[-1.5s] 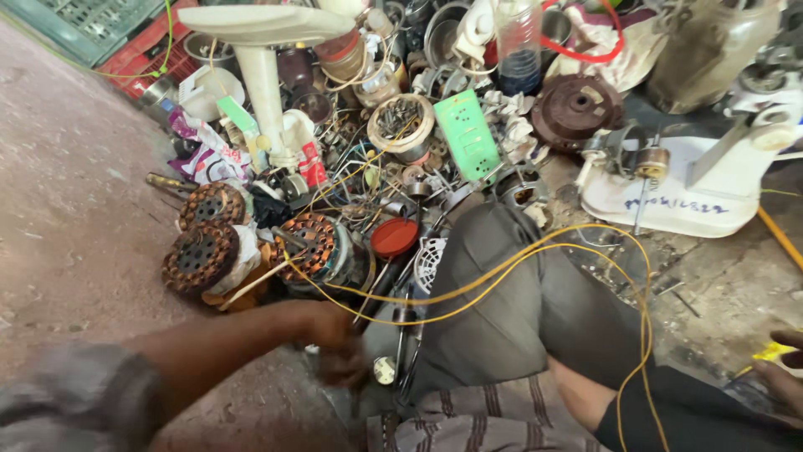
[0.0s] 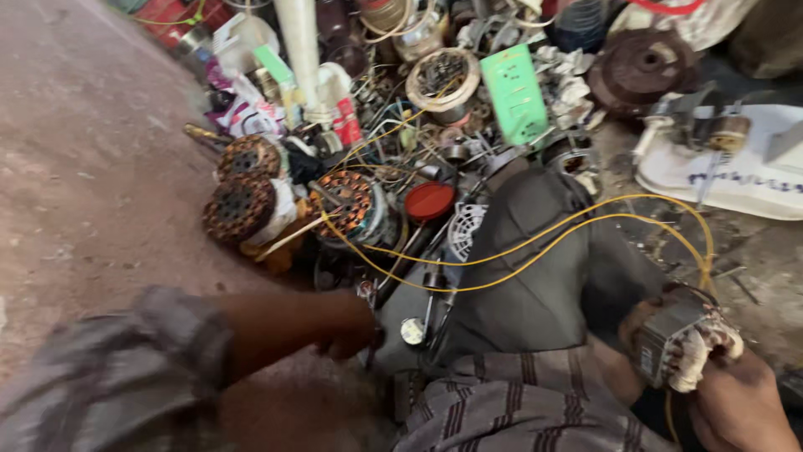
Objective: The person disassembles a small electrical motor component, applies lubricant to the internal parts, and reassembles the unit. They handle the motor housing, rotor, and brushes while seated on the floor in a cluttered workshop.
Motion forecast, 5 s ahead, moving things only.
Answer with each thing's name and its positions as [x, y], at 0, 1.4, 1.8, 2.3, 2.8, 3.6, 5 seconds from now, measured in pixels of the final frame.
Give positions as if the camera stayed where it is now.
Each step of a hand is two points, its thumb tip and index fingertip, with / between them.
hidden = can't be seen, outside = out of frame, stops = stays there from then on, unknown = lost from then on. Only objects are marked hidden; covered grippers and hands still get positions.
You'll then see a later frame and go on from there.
motor stator with copper windings: [684, 342] [714, 383] [698, 389] [675, 404] [648, 400] outside outside
rotor with steel shaft: hidden [712, 347] [794, 387] outside outside outside outside
left hand: [361, 366]/[362, 358] [726, 400]/[699, 345] [628, 363]/[711, 343] [596, 367]/[705, 389] [591, 359]/[678, 404] [768, 337]/[778, 228] [721, 258]/outside
right hand: [684, 349]/[678, 315] [739, 411]/[746, 372] outside outside outside outside outside

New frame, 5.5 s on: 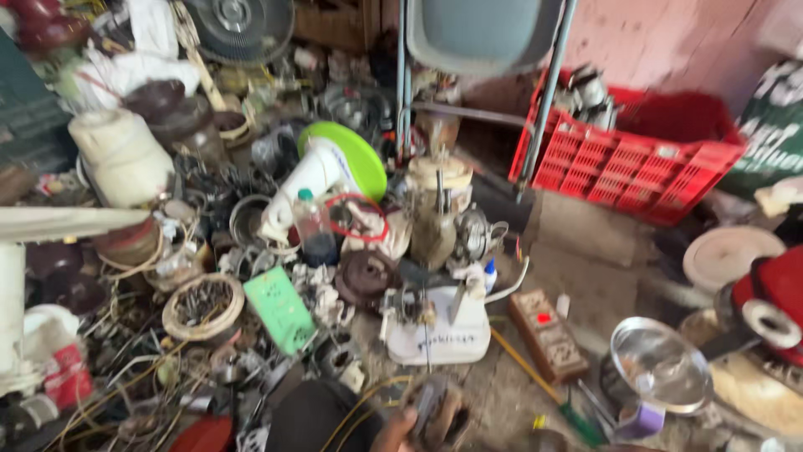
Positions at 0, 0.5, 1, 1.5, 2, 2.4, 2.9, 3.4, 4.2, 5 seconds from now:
motor stator with copper windings: [438, 414] [456, 449] outside outside hidden hidden hidden hidden hidden hidden
rotor with steel shaft: [546, 444] [563, 450] [550, 396] [550, 405] [546, 412] [532, 407] [459, 383] [452, 369] [462, 404] [515, 405]
white fan stand with metal motor bracket: [462, 311] [462, 311] [462, 311] [462, 311] [470, 298] [474, 297] [474, 297] [474, 297] [465, 294] [469, 305]
left hand: [416, 377]/[447, 377] outside/[454, 437] outside [469, 288]/[444, 249] [472, 216]/[474, 210] [437, 196]/[446, 196] [480, 379]/[470, 383] [475, 371]/[464, 362] [467, 392]/[468, 392] [489, 390]/[472, 347]
right hand: [518, 399]/[534, 381] [528, 422]/[547, 400] [543, 398]/[551, 379] [568, 390]/[548, 396] [532, 404]/[543, 396] [512, 404]/[531, 386] [499, 417]/[514, 389] [601, 382]/[604, 368] [477, 274]/[479, 244] [498, 405]/[515, 397]

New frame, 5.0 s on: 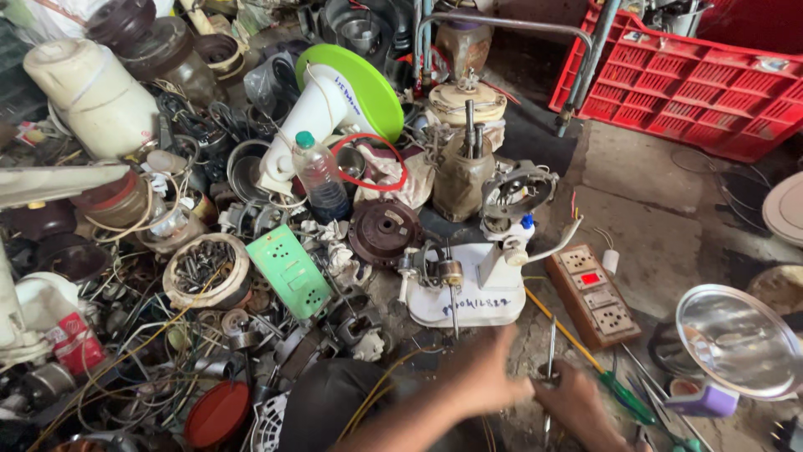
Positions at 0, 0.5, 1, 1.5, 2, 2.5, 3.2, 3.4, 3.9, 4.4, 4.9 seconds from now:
motor stator with copper windings: hidden hidden hidden hidden hidden outside [680, 367] [662, 376] [661, 363] [642, 362] [656, 369]
rotor with steel shaft: [548, 380] [550, 378] [545, 378] [552, 380] [567, 391] stops
rotor with steel shaft and brownish end: [450, 271] [453, 280] [453, 302] hidden hidden hidden hidden hidden hidden hidden hidden
metal motor end housing with gearbox: [422, 264] [422, 264] [422, 264] [422, 264] [430, 264] [469, 295] [497, 371] [497, 379] hidden hidden hidden
left hand: [525, 382]/[505, 328] [450, 274]/[455, 249] [452, 284]/[457, 273] [435, 360]/[431, 358] [446, 298]/[422, 246] [478, 330]/[464, 286] [510, 388]/[505, 347] [525, 369]/[517, 326] [584, 328]/[583, 317] [557, 296]/[571, 287] [564, 295]/[578, 296]
right hand: [529, 382]/[548, 372] [529, 376]/[559, 370] [525, 376]/[555, 367] [528, 380]/[557, 372] outside/[515, 448] outside [707, 364]/[636, 334] [642, 368]/[617, 346] [607, 380]/[620, 343] [603, 362]/[607, 329] [605, 361]/[598, 336]

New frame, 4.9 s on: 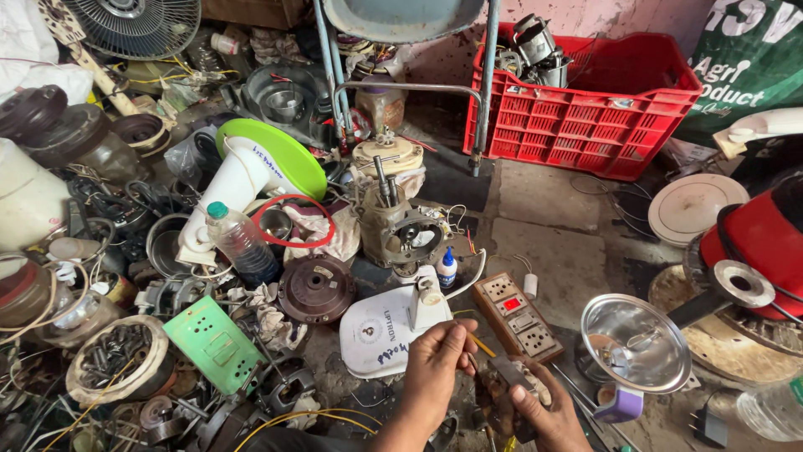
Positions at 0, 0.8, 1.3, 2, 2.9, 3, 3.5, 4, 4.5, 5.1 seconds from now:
motor stator with copper windings: [514, 389] [518, 381] [520, 396] [526, 385] [532, 401] [533, 403] [541, 410] [504, 436] [518, 427] [496, 397]
metal motor end housing with gearbox: hidden [434, 425] [435, 403] [429, 355] [472, 389] [472, 393] [452, 384] [442, 382] [451, 397] [457, 388]
left hand: [463, 330]/[476, 329] [430, 398]/[412, 357] [444, 428]/[419, 384] [405, 353]/[424, 357] [462, 417]/[458, 373] [465, 414]/[459, 372] [419, 366]/[435, 357] [411, 367]/[423, 353] [423, 373]/[436, 361] [432, 381]/[439, 360]
right hand: [517, 388]/[515, 363] [515, 392]/[528, 354] [526, 391]/[512, 363] [518, 391]/[531, 360] [580, 385]/[525, 372] [582, 386]/[526, 373] [584, 395]/[528, 375] [502, 442]/[498, 397] [525, 394]/[509, 399] [482, 425]/[513, 375]

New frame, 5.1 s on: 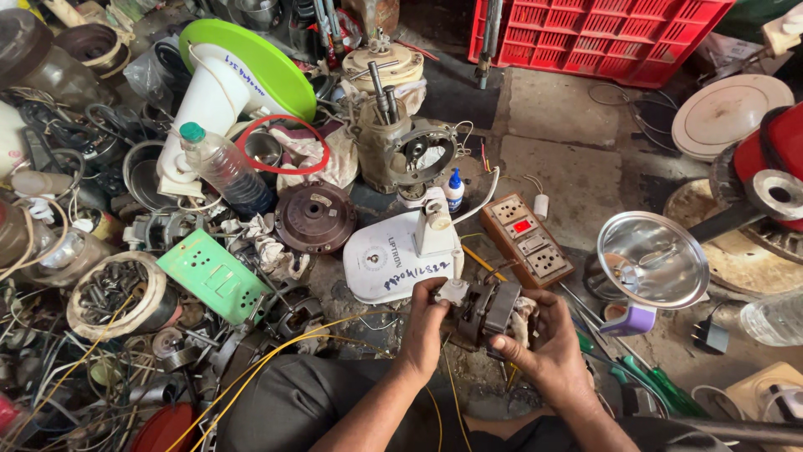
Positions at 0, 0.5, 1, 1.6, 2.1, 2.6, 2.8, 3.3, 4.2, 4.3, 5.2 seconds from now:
motor stator with copper windings: [508, 315] [507, 317] [460, 318] [491, 319] [489, 315] [472, 309] [467, 306] [472, 300] [461, 295] [462, 293] [468, 315]
metal motor end housing with gearbox: [467, 308] [467, 308] [435, 311] [446, 307] [438, 302] [423, 298] [418, 296] [413, 294] [400, 292] [401, 290] [403, 310]
left hand: [442, 302]/[448, 281] [447, 295]/[450, 279] [421, 288]/[446, 288] [434, 281]/[429, 279] [424, 299]/[438, 287] [391, 282]/[427, 282] [386, 275]/[428, 275] [374, 276]/[438, 276] [358, 277]/[421, 276] [357, 276]/[424, 271] [364, 295]/[431, 291]
right hand: [494, 342]/[525, 293] [491, 341]/[525, 297] [450, 355]/[499, 274] [499, 329]/[491, 296] [527, 299]/[482, 293] [504, 290]/[465, 288] [501, 287]/[466, 288] [500, 278]/[475, 283] [483, 338]/[509, 331] [504, 328]/[515, 335] [498, 337]/[519, 327]

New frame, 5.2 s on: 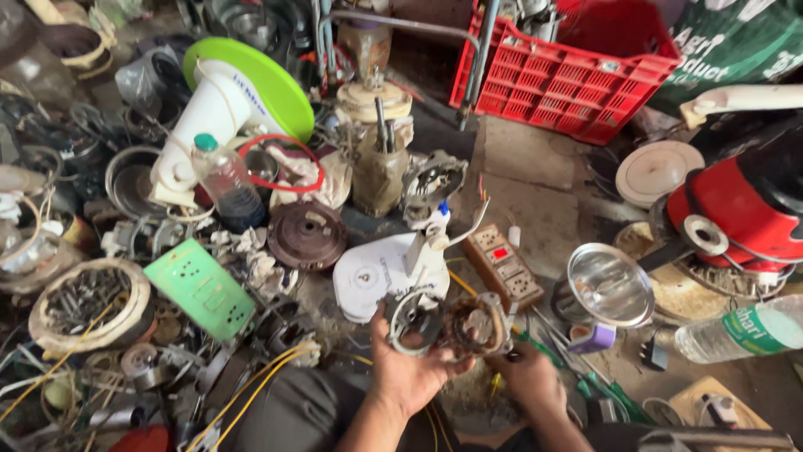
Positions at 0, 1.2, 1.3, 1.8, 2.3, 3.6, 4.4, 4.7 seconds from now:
motor stator with copper windings: [477, 326] [476, 314] [459, 302] [440, 288] [444, 289] [449, 288] stops
metal motor end housing with gearbox: [415, 321] [407, 311] [397, 300] [381, 296] [385, 298] [386, 298] [391, 297] [392, 295]
small white oil bottle with blue nozzle: [440, 216] [491, 185] [513, 189] [520, 345] [505, 353] [497, 357] [532, 335] [428, 319]
left hand: [378, 306]/[441, 304] [364, 294]/[426, 284] [362, 285]/[433, 279] [343, 292]/[411, 269] [348, 291]/[417, 271] [349, 290]/[419, 270] [353, 290]/[417, 274] [354, 288]/[418, 278]
right hand: [488, 354]/[505, 345] [479, 195]/[493, 187] [506, 193]/[519, 190] [524, 375]/[528, 337] [524, 378]/[512, 343] [508, 386]/[507, 348] [529, 368]/[549, 314] [443, 342]/[460, 297]

